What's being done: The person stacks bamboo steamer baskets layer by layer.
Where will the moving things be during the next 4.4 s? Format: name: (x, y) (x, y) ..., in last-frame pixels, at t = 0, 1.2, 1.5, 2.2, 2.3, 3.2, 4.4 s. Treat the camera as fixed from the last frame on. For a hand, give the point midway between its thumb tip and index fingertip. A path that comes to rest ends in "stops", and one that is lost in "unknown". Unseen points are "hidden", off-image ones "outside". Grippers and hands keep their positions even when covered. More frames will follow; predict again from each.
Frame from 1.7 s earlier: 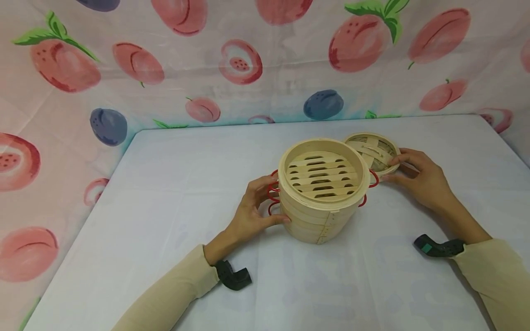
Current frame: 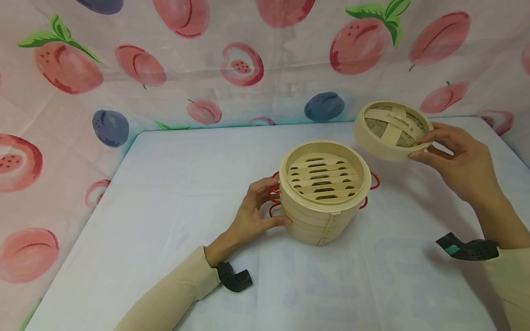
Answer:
woven bamboo steamer lid: (393, 130) (388, 123) (380, 129) (368, 131) (363, 131) (340, 147) (328, 158)
right hand: (417, 147) (419, 143) (411, 150) (401, 151) (397, 150) (374, 166) (365, 177)

